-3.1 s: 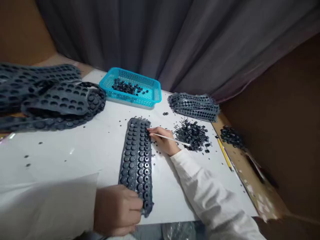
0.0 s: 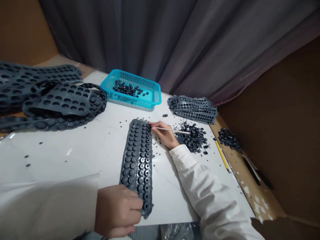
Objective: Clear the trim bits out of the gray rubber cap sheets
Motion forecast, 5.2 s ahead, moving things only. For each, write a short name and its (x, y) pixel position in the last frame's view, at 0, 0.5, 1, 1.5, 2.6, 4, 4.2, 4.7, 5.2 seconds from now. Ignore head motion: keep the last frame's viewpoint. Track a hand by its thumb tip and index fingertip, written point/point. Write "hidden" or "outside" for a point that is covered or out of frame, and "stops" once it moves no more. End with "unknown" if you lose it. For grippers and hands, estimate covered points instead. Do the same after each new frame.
thin white stick: (173, 130) (177, 124) (168, 131) (168, 127) (176, 129) (175, 129) (175, 129) (175, 133) (171, 135)
gray rubber cap sheet: (138, 163) (138, 163) (138, 164) (138, 164) (140, 156) (139, 160) stops
left hand: (132, 226)/(128, 223) (132, 226)/(128, 224) (131, 227)/(127, 223) (131, 227)/(127, 224) (150, 125)/(149, 126) stops
right hand: (153, 128)/(152, 129) (163, 117)/(161, 118) (149, 127)/(149, 127) (153, 118)/(152, 120) (155, 126)/(155, 126) stops

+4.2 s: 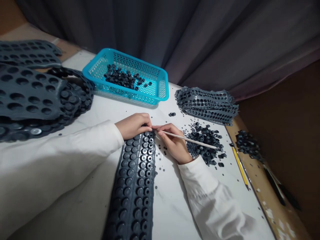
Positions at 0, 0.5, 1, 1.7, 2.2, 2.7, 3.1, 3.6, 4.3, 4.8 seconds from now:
thin white stick: (187, 139) (187, 145) (182, 147) (189, 142) (188, 144) (192, 147) (279, 221) outside outside outside
gray rubber cap sheet: (135, 181) (136, 182) (135, 182) (136, 178) (135, 181) (135, 181) (135, 199) (133, 186) (133, 182) (134, 179)
left hand: (152, 128)/(150, 130) (151, 128)/(150, 130) (152, 129)/(150, 131) (151, 130)/(152, 130) (151, 129)/(149, 131) (153, 123)/(153, 119) (132, 212)/(127, 216) outside outside outside
right hand: (159, 132)/(158, 131) (159, 134)/(156, 133) (159, 133)/(156, 132) (160, 133)/(160, 133) (158, 136)/(157, 134) (164, 133)/(162, 133) (184, 164)/(183, 162) outside outside outside

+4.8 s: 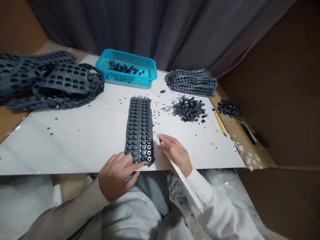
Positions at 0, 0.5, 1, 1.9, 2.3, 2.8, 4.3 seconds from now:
thin white stick: (182, 177) (179, 174) (172, 183) (174, 169) (175, 161) (175, 165) (175, 143)
right hand: (161, 149)/(158, 148) (149, 165)/(148, 162) (150, 154)/(147, 154) (155, 144)/(150, 143) (149, 156)/(148, 154) (153, 146)/(150, 145) (149, 142)/(148, 141)

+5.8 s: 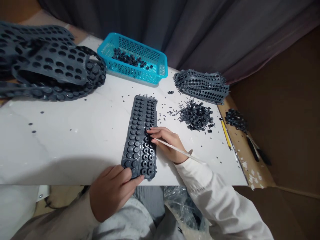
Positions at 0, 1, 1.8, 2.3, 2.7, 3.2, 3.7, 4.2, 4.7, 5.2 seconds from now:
thin white stick: (179, 151) (181, 135) (181, 128) (177, 139) (176, 147) (177, 131) (175, 136) (175, 130) (178, 124) (179, 119)
right hand: (152, 140)/(152, 140) (157, 126)/(156, 125) (155, 125)/(155, 124) (153, 132)/(152, 131) (153, 129)/(150, 128) (153, 125)/(152, 123) (156, 117)/(151, 117) (153, 119)/(151, 119) (154, 120)/(153, 119) (156, 111)/(155, 111)

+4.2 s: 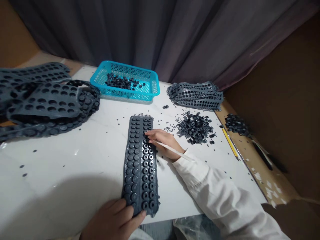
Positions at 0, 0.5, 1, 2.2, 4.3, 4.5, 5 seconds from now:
thin white stick: (174, 151) (177, 144) (177, 139) (176, 133) (177, 129) (192, 137) outside
left hand: (136, 226)/(145, 214) (138, 224)/(146, 213) (139, 222)/(146, 213) (135, 225)/(146, 213) (135, 225)/(146, 212) (133, 225)/(144, 214) (132, 223)/(134, 219)
right hand: (150, 140)/(149, 141) (151, 142)/(150, 141) (153, 132)/(151, 132) (152, 129)/(151, 129) (159, 117)/(157, 118) (164, 128)/(162, 129) (141, 237)/(138, 229)

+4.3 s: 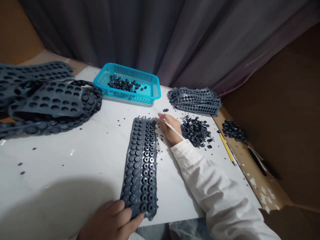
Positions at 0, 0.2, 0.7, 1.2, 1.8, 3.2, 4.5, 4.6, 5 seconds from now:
thin white stick: (177, 133) (191, 141) outside outside outside (176, 231) (175, 195) (174, 196) (177, 187)
left hand: (134, 226)/(143, 214) (130, 227)/(141, 216) (130, 225)/(132, 221) (123, 224)/(129, 221) (125, 223)/(130, 219) stops
right hand: (159, 120)/(157, 120) (164, 131)/(163, 131) (139, 239)/(136, 231) (136, 232)/(136, 229) (138, 227)/(137, 220) (139, 207)/(137, 205) (140, 186)/(138, 185) (140, 184)/(138, 184) (144, 173)/(141, 173)

